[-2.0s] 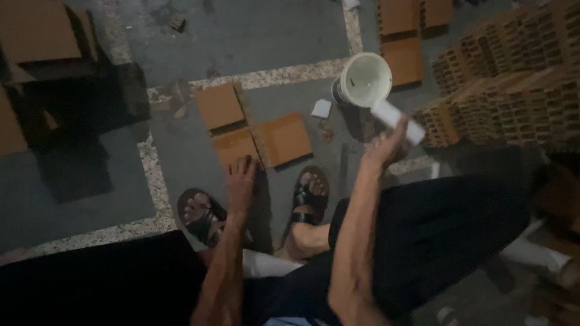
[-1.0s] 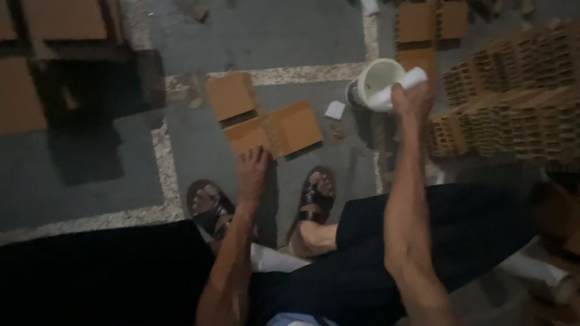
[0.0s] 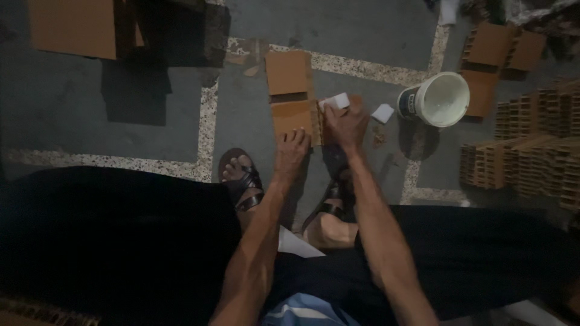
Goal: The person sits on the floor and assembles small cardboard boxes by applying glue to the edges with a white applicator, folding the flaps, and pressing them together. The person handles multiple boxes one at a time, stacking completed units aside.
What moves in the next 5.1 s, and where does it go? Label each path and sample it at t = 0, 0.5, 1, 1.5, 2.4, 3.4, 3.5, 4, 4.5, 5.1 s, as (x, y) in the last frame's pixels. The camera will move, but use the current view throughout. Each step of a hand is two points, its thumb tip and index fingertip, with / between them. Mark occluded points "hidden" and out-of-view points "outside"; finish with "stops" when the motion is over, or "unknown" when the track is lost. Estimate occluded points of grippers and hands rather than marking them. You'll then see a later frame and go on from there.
white foam glue applicator: (333, 102) (332, 104) (333, 134) (346, 130) (346, 99) (311, 98) (308, 98) (265, 102) (409, 89) (414, 130)
right hand: (328, 104)/(342, 99) (328, 105)/(334, 106) (326, 135)/(336, 137) (338, 135)/(348, 133) (353, 108)/(347, 89) (312, 106)/(313, 93) (311, 108)/(309, 93) (270, 107)/(266, 96) (395, 94)/(408, 87) (403, 139)/(407, 136)

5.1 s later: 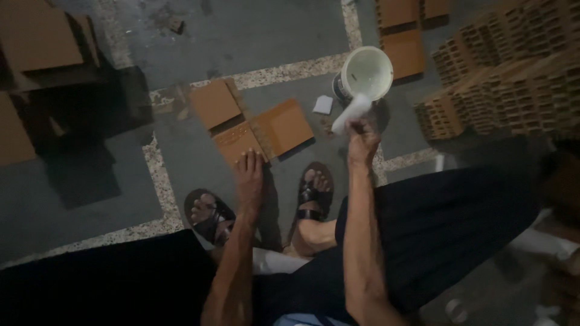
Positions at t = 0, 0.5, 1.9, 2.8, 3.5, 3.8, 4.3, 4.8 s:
three-panel brown cardboard box piece: (245, 130) (245, 130) (240, 129) (243, 132) (245, 140) stops
left hand: (258, 169)/(257, 152) (257, 170)/(257, 150) (257, 158)/(254, 151) (226, 108)/(229, 101) (239, 132)/(248, 110) (241, 134)/(249, 113) (245, 130)/(250, 110) (247, 124)/(248, 110)
right hand: (350, 124)/(352, 120) (359, 128)/(357, 124) (260, 140)/(270, 123) (261, 141)/(269, 120) (261, 138)/(266, 126) (261, 139)/(267, 123) (257, 144)/(265, 121) (262, 137)/(265, 124)

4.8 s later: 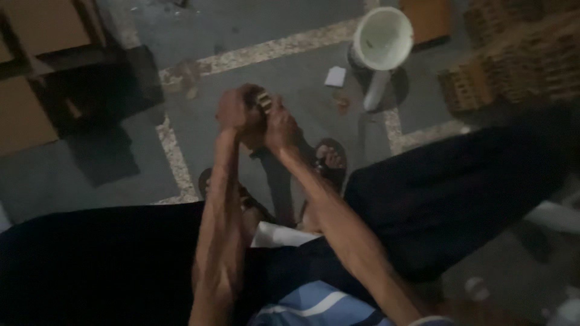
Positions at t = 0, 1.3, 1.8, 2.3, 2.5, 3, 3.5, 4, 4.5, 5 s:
three-panel brown cardboard box piece: (256, 120) (262, 128) (261, 125) (261, 133) (258, 133) (256, 126) (256, 126) (265, 127) (255, 119) (252, 128)
thin yellow rubber band: hidden hidden (311, 114) (281, 117) (274, 121) (252, 132) (255, 125) (256, 126) (257, 127) (259, 129)
left hand: (257, 105)/(259, 90) (264, 108)/(259, 94) (263, 109)/(256, 93) (268, 113)/(257, 87) (266, 120)/(261, 106) (218, 134)/(209, 107) (223, 125)/(190, 126) (277, 108)/(217, 83) (285, 136)/(253, 119) (218, 127)/(233, 130)
right hand: (274, 118)/(276, 105) (346, 135)/(348, 135) (316, 111)/(317, 112) (286, 115)/(289, 115) (283, 114)/(283, 112) (285, 130)/(282, 87) (286, 131)/(279, 102) (282, 162)/(291, 131) (292, 138)/(290, 135) (288, 142)/(273, 134)

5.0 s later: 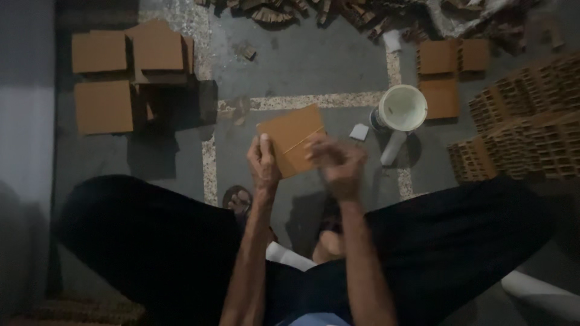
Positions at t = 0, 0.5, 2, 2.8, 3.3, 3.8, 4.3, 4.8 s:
three-panel brown cardboard box piece: (295, 140) (309, 169) (302, 171) (302, 170) (301, 173) (302, 177) stops
thin yellow rubber band: (300, 143) (319, 170) (315, 174) (315, 173) (313, 175) (311, 178) stops
left hand: (267, 137)/(276, 143) (279, 153)/(289, 147) (286, 160)/(282, 147) (285, 159)/(281, 144) (275, 158)/(284, 151) (280, 160)/(290, 152) (282, 161)/(294, 155) (282, 162)/(295, 157)
right hand: (326, 152)/(314, 145) (449, 166)/(405, 97) (410, 190)/(373, 108) (406, 191)/(371, 112) (434, 189)/(409, 110) (300, 247)/(339, 143) (299, 241)/(337, 144) (305, 242)/(336, 133)

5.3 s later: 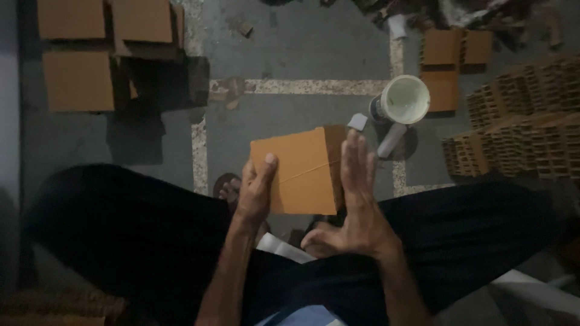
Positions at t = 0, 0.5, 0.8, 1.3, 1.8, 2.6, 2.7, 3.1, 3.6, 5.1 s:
three-panel brown cardboard box piece: (298, 171) (299, 172) (295, 163) (293, 161) (293, 162) (295, 140) (296, 125) (459, 73) hidden hidden
three-panel brown cardboard box piece: (447, 67) (447, 67) (447, 67) (447, 67) (447, 67) (447, 67) (447, 67) (447, 67) (447, 67) (319, 74)
thin yellow rubber band: (308, 171) (306, 172) (301, 163) (301, 162) (301, 163) hidden hidden hidden hidden hidden
left hand: (273, 156)/(285, 152) (273, 154)/(285, 149) (266, 154)/(281, 151) (262, 153)/(273, 147) (257, 152)/(272, 147) (272, 154)/(273, 141) (284, 159)/(290, 151) (248, 173)/(267, 184) (253, 154)/(262, 154) (261, 153)/(262, 154)
right hand: (301, 245)/(345, 144) (294, 249)/(335, 154) (299, 257)/(332, 165) (299, 262)/(328, 172) (299, 258)/(324, 182) (292, 191)/(328, 165) (302, 177)/(326, 167) (486, 132)/(471, 133) (491, 79)/(482, 85) (390, 79)/(390, 84)

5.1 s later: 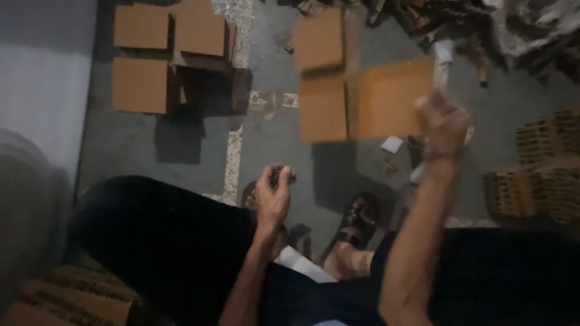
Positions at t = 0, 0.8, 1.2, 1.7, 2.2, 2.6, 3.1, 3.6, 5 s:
three-panel brown cardboard box piece: (349, 89) (318, 135) (319, 134) (321, 148) (321, 151) stops
left hand: (286, 167)/(287, 167) (295, 155)/(283, 143) (310, 105)/(298, 89) (325, 138)/(331, 124) (330, 141)/(338, 123) (345, 143)/(337, 126) (338, 139)/(335, 126) stops
right hand: (424, 102)/(423, 106) (340, 152)/(346, 145) (339, 148)/(346, 138) (340, 145)/(345, 142) (336, 152)/(347, 136) (367, 164)/(368, 159) (388, 191)/(391, 189) (371, 149)/(370, 146) (349, 145)/(348, 144)

